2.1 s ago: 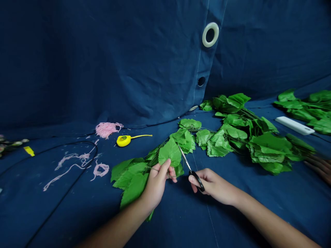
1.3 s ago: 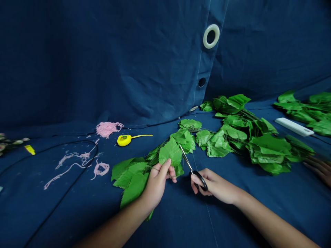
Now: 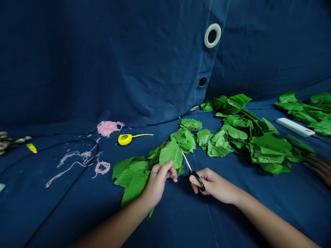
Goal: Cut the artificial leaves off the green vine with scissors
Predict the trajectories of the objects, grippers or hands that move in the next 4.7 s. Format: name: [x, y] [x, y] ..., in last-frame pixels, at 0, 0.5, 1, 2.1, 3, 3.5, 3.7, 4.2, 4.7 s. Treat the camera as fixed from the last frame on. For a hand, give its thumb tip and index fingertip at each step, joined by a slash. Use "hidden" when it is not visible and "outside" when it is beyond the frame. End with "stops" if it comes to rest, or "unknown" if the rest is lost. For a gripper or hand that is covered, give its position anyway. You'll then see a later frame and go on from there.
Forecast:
black-handled scissors: [191, 172] [194, 173] [196, 171] [199, 169] stops
green artificial leaf: [171, 154] [169, 155] [175, 161] stops
left hand: [173, 161]/[173, 172] [175, 161]/[173, 174] [170, 158]/[167, 170] [172, 159]/[168, 164] [173, 159]/[170, 163] stops
right hand: [189, 179]/[196, 194] [192, 178]/[196, 197] [195, 178]/[199, 195] [197, 177]/[202, 189] [198, 178]/[205, 191] [199, 177]/[205, 191] [200, 178]/[206, 191] [202, 174]/[205, 192] [199, 174]/[204, 190]

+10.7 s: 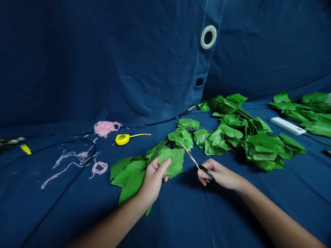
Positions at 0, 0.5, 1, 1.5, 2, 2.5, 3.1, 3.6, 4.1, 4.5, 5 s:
black-handled scissors: [199, 166] [198, 166] [196, 159] [193, 165] [191, 165] [192, 162] [194, 160] [195, 159] [196, 161] [197, 163] [196, 185]
green artificial leaf vine: [133, 176] [133, 176] [133, 177] [132, 176] [132, 176] [135, 195] [136, 192] [134, 183] [134, 186] [135, 189] [134, 191]
green artificial leaf: [172, 161] [171, 161] [169, 153] [173, 153] [166, 151] [165, 148] [171, 165] [165, 152] [161, 149] [158, 146] [162, 151]
left hand: [172, 160]/[169, 162] [172, 160]/[167, 164] [172, 160]/[169, 160] [173, 160]/[169, 168] [166, 154]/[182, 163] [165, 163]/[165, 172] [145, 161]/[193, 172] [179, 166]/[177, 166] unknown
right hand: [198, 174]/[203, 187] [198, 175]/[204, 188] [193, 168]/[196, 178] [193, 172]/[193, 185] [190, 172]/[193, 186] [191, 167]/[193, 181] [193, 165]/[193, 180] [194, 163]/[193, 178] [195, 168]/[194, 180] [191, 180]/[192, 180] [199, 200]/[207, 204]

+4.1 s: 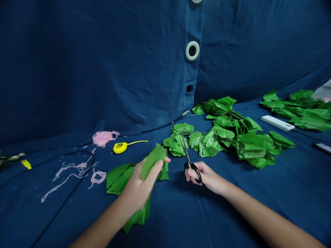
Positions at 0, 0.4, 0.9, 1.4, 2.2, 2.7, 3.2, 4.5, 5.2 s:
black-handled scissors: [189, 163] [190, 165] [190, 186] [185, 197] [180, 180] [181, 181] [181, 179] [192, 157] [194, 153]
green artificial leaf vine: [130, 191] [130, 193] [130, 195] [130, 193] [128, 184] [129, 184] [129, 184] hidden [128, 182]
green artificial leaf: [154, 154] [151, 152] [155, 156] [165, 165] [178, 149] [181, 155] [180, 153] hidden hidden
right hand: [187, 170]/[188, 182] [184, 182]/[187, 183] [191, 200]/[201, 204] [189, 215]/[203, 209] [178, 190]/[188, 202] [178, 188]/[187, 203] [180, 185]/[186, 202] [191, 161]/[189, 177] [193, 156]/[191, 169]

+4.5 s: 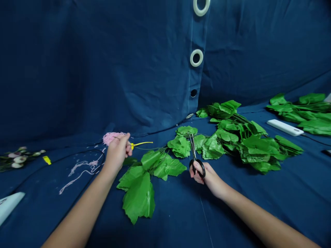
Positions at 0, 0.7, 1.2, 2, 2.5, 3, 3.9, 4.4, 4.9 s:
black-handled scissors: [195, 158] [197, 154] [192, 163] [190, 167] [189, 170] [191, 169] [191, 173] [190, 170] [191, 169]
green artificial leaf: hidden [174, 161] [174, 165] [172, 167] [172, 169] [171, 167] [169, 170] [167, 167] [173, 174]
right hand: [194, 162]/[192, 177] [196, 157]/[194, 170] [189, 168]/[191, 180] [189, 172]/[194, 187] [188, 177]/[195, 188] [191, 174]/[197, 191] [190, 180]/[199, 192] [189, 178]/[198, 189] [189, 178]/[194, 187]

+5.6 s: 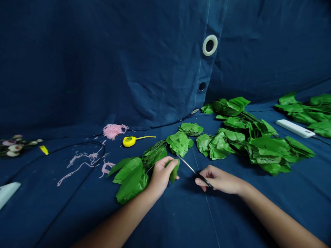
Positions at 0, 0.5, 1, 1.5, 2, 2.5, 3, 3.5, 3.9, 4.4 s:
green artificial leaf: [174, 171] [174, 173] [174, 170] [177, 172] [177, 172] [182, 172] [180, 170] [178, 169] [177, 166] [179, 178]
left hand: [178, 160]/[177, 166] [180, 161]/[179, 165] [179, 160]/[177, 163] [177, 158]/[177, 161] [177, 159]/[176, 164] [181, 161]/[178, 167] [176, 159]/[175, 165] [173, 157]/[172, 163] [171, 156]/[169, 161] [181, 162]/[179, 164]

